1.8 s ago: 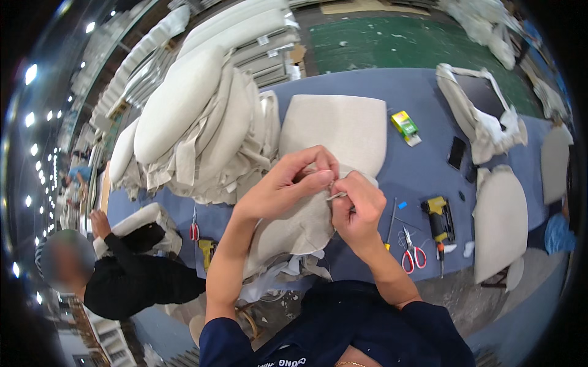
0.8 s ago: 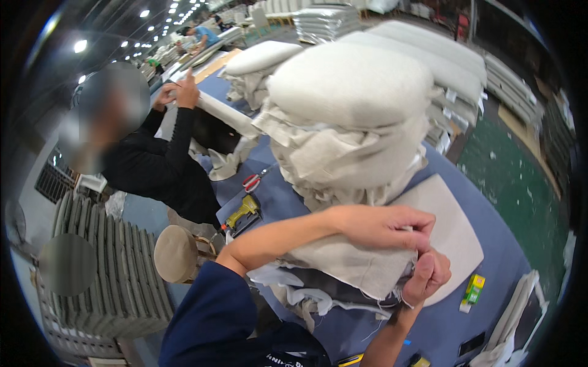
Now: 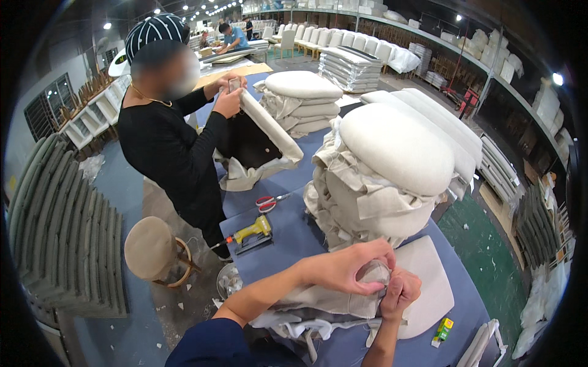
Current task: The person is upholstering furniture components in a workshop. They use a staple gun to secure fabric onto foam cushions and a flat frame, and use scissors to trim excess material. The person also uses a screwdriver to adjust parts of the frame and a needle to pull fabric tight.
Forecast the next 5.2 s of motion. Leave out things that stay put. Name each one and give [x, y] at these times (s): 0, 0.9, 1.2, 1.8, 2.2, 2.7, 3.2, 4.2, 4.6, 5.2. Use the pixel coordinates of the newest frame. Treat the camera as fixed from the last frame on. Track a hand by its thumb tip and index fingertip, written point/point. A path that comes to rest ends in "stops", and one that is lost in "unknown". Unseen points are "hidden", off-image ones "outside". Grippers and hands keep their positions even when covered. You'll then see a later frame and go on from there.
beige fabric seat cushion with black underside: [326, 298] [357, 297] [329, 327] [326, 333] [335, 311] [335, 321] [358, 313] outside outside [306, 353]
left hand: [377, 286]/[390, 266] [401, 292]/[411, 274] [389, 329]/[403, 309] [383, 336]/[390, 323] [387, 304]/[394, 291] [393, 312]/[403, 297] [349, 274]/[351, 247] outside/[394, 363] outside outside
right hand: [394, 274]/[391, 288] [412, 288]/[405, 298] [406, 325]/[400, 329] [404, 327]/[396, 333] [404, 295]/[399, 304] [403, 310]/[401, 314] outside outside outside outside

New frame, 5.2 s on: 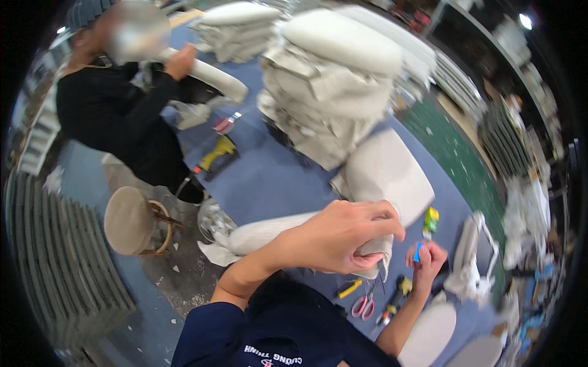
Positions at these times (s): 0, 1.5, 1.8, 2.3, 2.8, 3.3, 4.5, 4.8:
beige fabric seat cushion with black underside: [299, 234] [331, 213] [321, 220] [331, 228] [349, 230] [357, 228] [336, 190] [338, 187]
small blue plastic piece: [417, 252] hidden hidden hidden [401, 234] stops
yellow and black staple gun: [398, 295] [441, 270] [409, 265] [411, 273] [408, 290] [396, 283] [399, 293] [399, 293]
left hand: [370, 251]/[399, 230] [381, 192]/[395, 179] [384, 207]/[400, 191] [387, 221]/[405, 205] [319, 242]/[350, 205] [330, 245]/[342, 232] [402, 132]/[395, 126] [392, 140]/[397, 133]
right hand: [418, 245]/[413, 256] [409, 277]/[422, 259] [398, 279]/[415, 236] [398, 282]/[414, 247] [393, 304]/[404, 287] [389, 291]/[402, 286] [268, 218]/[275, 211] [301, 227]/[296, 230]

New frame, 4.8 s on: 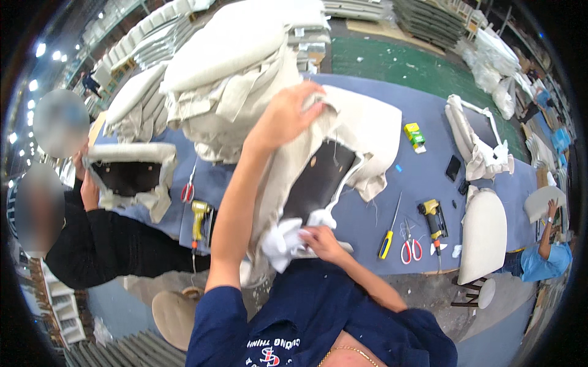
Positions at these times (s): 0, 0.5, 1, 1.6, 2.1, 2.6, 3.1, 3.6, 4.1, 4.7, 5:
beige fabric seat cushion with black underside: [308, 179] [299, 192] [288, 202] [326, 193] [317, 175] [309, 179] [298, 188] [326, 144] [317, 130] [295, 166] [303, 189]
thin metal rod tool: [411, 219] [411, 219] [411, 219] [411, 219] [411, 219] hidden hidden hidden hidden [415, 163] [375, 159]
wad of white stuffing: [292, 239] [353, 161] [282, 157] [290, 179] [269, 161] [276, 158] [272, 188] [292, 165] [298, 161] [305, 157] [308, 156]
beige padded seat cushion: [366, 130] [366, 130] [366, 130] [366, 130] [366, 130] [366, 130] [366, 130] [366, 130] [350, 112] [365, 115] [365, 115]
left hand: [320, 107]/[321, 96] [292, 114]/[279, 127] [279, 132]/[275, 143] [274, 166]/[270, 165] [255, 145]/[252, 149] [258, 145]/[257, 145] [257, 181]/[252, 177] [285, 157]/[266, 162] [319, 156]/[306, 155] [310, 154]/[306, 151] [301, 139]/[298, 140]
right hand: [306, 230]/[304, 235] [364, 153]/[366, 149] [282, 170]/[287, 152] [333, 191]/[344, 172] [404, 224]/[407, 217] [405, 221]/[405, 213] [392, 193]/[389, 197] [383, 184]/[377, 186] [400, 166]/[396, 168] [432, 157]/[421, 163] [394, 170]/[381, 164]

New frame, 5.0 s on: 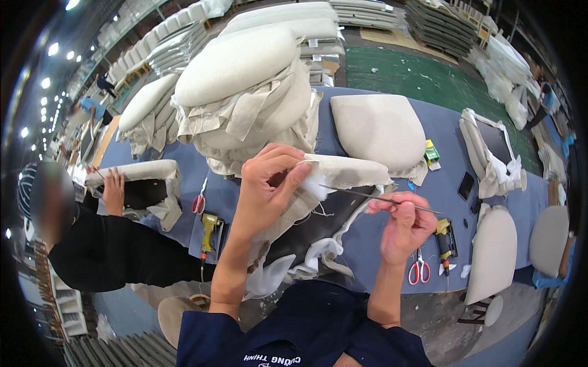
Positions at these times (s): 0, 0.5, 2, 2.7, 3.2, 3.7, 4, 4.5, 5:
beige fabric seat cushion with black underside: [308, 220] [314, 232] [303, 225] [289, 230] [281, 238] [287, 244] [306, 240] [370, 254] [342, 249]
thin metal rod tool: [381, 199] [375, 234] [326, 231] [311, 229] [325, 245] [338, 263] [354, 273] hidden hidden
wad of white stuffing: [314, 186] [318, 196] [296, 193] [303, 204] [311, 220] hidden hidden hidden hidden
left hand: [308, 169]/[304, 170] [311, 174]/[307, 174] [279, 174]/[278, 169] [288, 189]/[288, 187] [288, 222]/[296, 200] [297, 255]/[311, 233] [319, 272]/[343, 232] [367, 317]/[393, 293] [370, 308]/[384, 289]
right hand: [401, 205]/[389, 197] [382, 232]/[377, 222] [322, 225]/[320, 215] [316, 221]/[316, 212] [332, 237]/[327, 223] [333, 249]/[331, 237] [362, 284]/[355, 274] [386, 302]/[401, 297] [386, 298]/[401, 292]

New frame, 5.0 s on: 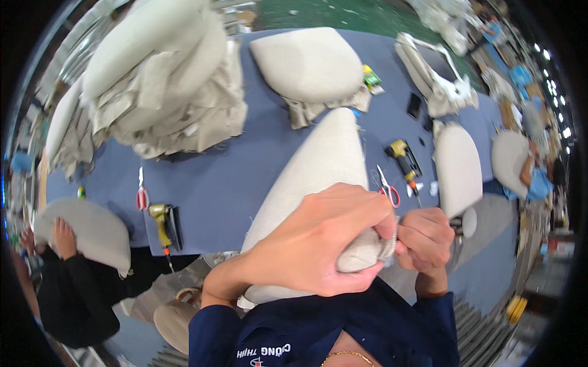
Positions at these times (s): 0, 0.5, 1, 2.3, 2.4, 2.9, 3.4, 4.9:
beige fabric seat cushion with black underside: [317, 197] [279, 247] [272, 249] [333, 200] [333, 203] [336, 212] [361, 201] [370, 194]
left hand: [372, 259]/[384, 234] [396, 246]/[396, 197] [391, 251]/[391, 212] [390, 266]/[409, 236] [392, 267]/[411, 236] [389, 275]/[407, 250] [385, 285]/[407, 233] [417, 268]/[426, 235]
right hand: [381, 241]/[395, 231] [410, 209]/[405, 193] [403, 215]/[405, 212] [389, 265]/[399, 258] [391, 266]/[402, 257] [386, 271]/[400, 250] [388, 290]/[406, 273] [405, 269]/[414, 249]

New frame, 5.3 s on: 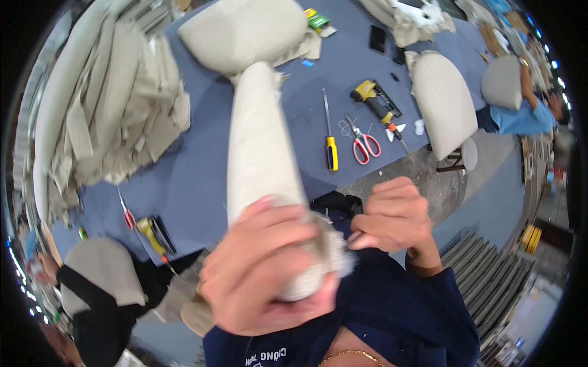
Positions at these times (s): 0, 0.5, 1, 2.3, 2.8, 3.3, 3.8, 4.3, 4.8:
beige fabric seat cushion with black underside: [271, 179] [205, 163] [205, 160] [155, 212] [161, 201] [154, 212] [153, 222] [148, 226] [148, 223]
thin metal rod tool: hidden [373, 125] hidden [210, 84] [236, 115] [139, 146] [143, 144] [155, 171] [171, 200]
wad of white stuffing: [420, 128] [420, 128] [420, 128] [177, 134] [192, 187] [128, 212] [130, 195] [117, 230] hidden
left hand: [325, 271]/[302, 255] [133, 215]/[91, 202] [76, 184]/[67, 173] [146, 216]/[85, 209] [161, 182]/[117, 185] [104, 183]/[107, 165] [103, 209]/[114, 190] [107, 215]/[118, 200] [141, 221]/[143, 209]
right hand: [345, 242]/[362, 221] [372, 130]/[372, 143] [408, 134]/[409, 138] [186, 139]/[185, 108] [200, 166]/[207, 154] [136, 191]/[142, 180] [143, 185]/[171, 173] [165, 201]/[185, 194] [166, 211]/[200, 222]

